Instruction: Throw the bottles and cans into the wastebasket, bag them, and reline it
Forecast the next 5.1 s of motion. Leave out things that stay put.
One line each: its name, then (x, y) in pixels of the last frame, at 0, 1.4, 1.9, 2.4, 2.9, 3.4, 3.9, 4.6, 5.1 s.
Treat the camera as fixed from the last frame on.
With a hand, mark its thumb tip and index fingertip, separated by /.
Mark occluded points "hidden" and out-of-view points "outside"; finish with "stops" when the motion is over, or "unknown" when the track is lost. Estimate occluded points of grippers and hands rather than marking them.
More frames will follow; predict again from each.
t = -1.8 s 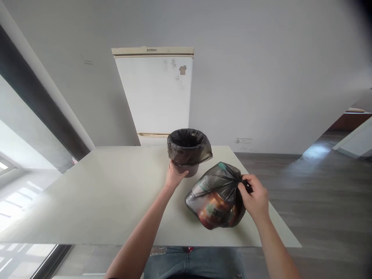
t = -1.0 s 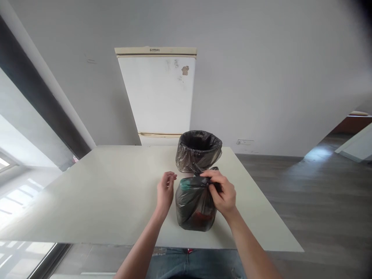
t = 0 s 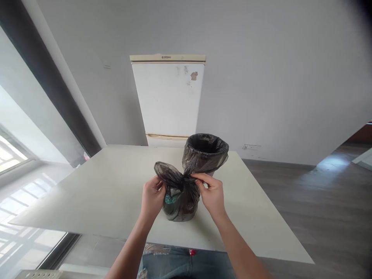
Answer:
loose black garbage bag: (181, 197) (179, 193) (182, 194) (186, 192) (186, 200) (184, 200) (185, 193) (187, 193) (198, 192)
left hand: (168, 182)/(172, 180) (159, 173)/(160, 175) (170, 174)/(168, 169) (154, 168)/(155, 168) (175, 178)/(177, 172) (172, 172)/(175, 178) (163, 169)/(166, 172) (169, 180)/(170, 171) (163, 175)/(167, 175)
right hand: (196, 179)/(190, 177) (206, 171)/(203, 170) (207, 168)/(201, 171) (216, 165)/(212, 164) (194, 180)/(194, 184) (195, 185)/(188, 182) (210, 169)/(205, 170) (216, 168)/(210, 167) (260, 161)/(247, 164)

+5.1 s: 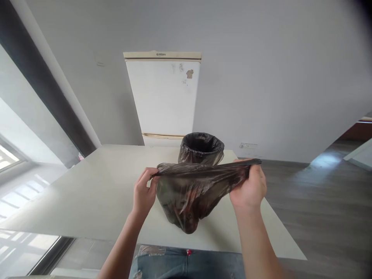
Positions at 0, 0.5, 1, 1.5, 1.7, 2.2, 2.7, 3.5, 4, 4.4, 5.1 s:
loose black garbage bag: (192, 192) (208, 198) (221, 212) (223, 205) (220, 206) (216, 210) (209, 207) (213, 212) (214, 210) (207, 212) (206, 212)
clear plastic bottle with teal cap: hidden hidden hidden (209, 202) (204, 203) (196, 205) (186, 208) (191, 217) (178, 205) (145, 180) (119, 161)
orange soda can: hidden hidden (227, 188) (222, 184) (220, 187) (213, 208) stops
left hand: (157, 175)/(161, 176) (174, 196)/(178, 197) (202, 212)/(206, 211) (193, 201)/(194, 198) (181, 197)/(185, 191) (194, 214)/(192, 197) (174, 219)/(180, 202) (176, 218)/(182, 207) (156, 199)/(160, 190) unknown
right hand: (254, 160)/(241, 163) (292, 144)/(253, 157) (271, 148)/(255, 158) (277, 144)/(257, 162) (286, 172)/(273, 193) (273, 202)/(265, 218) (250, 198)/(249, 213) stops

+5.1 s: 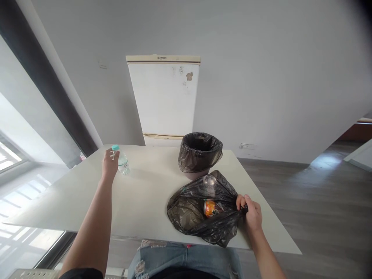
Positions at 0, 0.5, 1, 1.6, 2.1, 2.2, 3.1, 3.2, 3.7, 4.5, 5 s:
orange soda can: (210, 208) (210, 208) (210, 208) (212, 207) (212, 208) (213, 208) (131, 168) (130, 166) (135, 164) stops
left hand: (119, 152)/(115, 150) (125, 159)/(111, 150) (126, 155)/(106, 149) (215, 214)/(210, 207) (211, 217)/(217, 204) (212, 218)/(215, 204) (134, 166)/(122, 162) (135, 164)/(127, 160) (138, 160)/(132, 158) (141, 163)/(131, 157) (193, 199)/(200, 196)

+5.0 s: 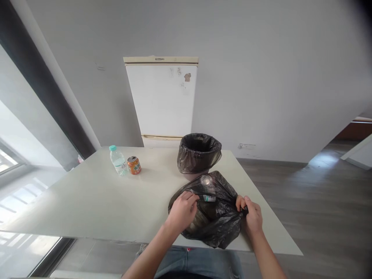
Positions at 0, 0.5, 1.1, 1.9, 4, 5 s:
clear plastic bottle with teal cap: (208, 198) (208, 198) (204, 194) (200, 197) hidden (107, 176)
left hand: (192, 201)/(199, 199) (182, 195)/(184, 184) (191, 197)/(197, 186) (193, 204)/(197, 190) unknown

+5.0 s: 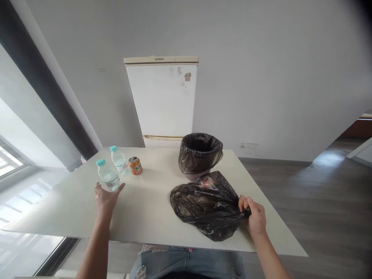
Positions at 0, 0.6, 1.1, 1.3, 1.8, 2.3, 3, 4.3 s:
loose black garbage bag: (206, 206) (211, 206) (210, 206) (210, 206) (207, 219) (207, 219) (207, 220) (207, 195)
orange soda can: (206, 183) (206, 183) (206, 189) (207, 196) (136, 179) (134, 180) (132, 180) (128, 181)
left hand: (123, 182)/(102, 181) (209, 202)/(218, 198) (205, 192)/(206, 183) (205, 203)/(206, 191) (141, 181)/(134, 171) unknown
right hand: (247, 198)/(248, 212) (254, 205)/(250, 218) (249, 204)/(243, 214) (247, 200)/(242, 212) (244, 199)/(240, 210) (243, 199)/(240, 211) (243, 199)/(240, 211) (261, 164)/(256, 157)

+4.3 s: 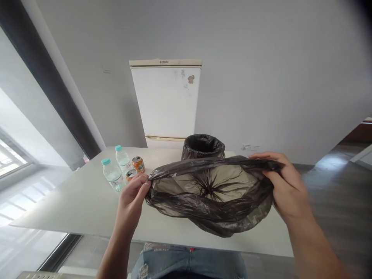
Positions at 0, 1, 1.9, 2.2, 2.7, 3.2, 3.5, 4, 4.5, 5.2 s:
loose black garbage bag: (210, 194) (200, 222) (198, 226) (198, 225) (191, 223) (189, 224) (190, 227) (191, 227) (192, 204) (188, 195)
left hand: (147, 181)/(148, 189) (156, 200)/(159, 213) (194, 201)/(194, 185) (191, 196)/(195, 192) (180, 199)/(181, 185) (189, 215)/(190, 215) (179, 275)/(182, 247) (147, 241)/(170, 226) (157, 200)/(162, 200) (175, 194)/(184, 187)
right hand: (263, 165)/(259, 159) (248, 246)/(241, 237) (202, 202)/(204, 185) (207, 200)/(215, 188) (218, 214)/(213, 209) (210, 243)/(209, 229) (235, 237)/(218, 232) (232, 248)/(214, 224) (219, 196)/(215, 198) (215, 187)/(213, 181)

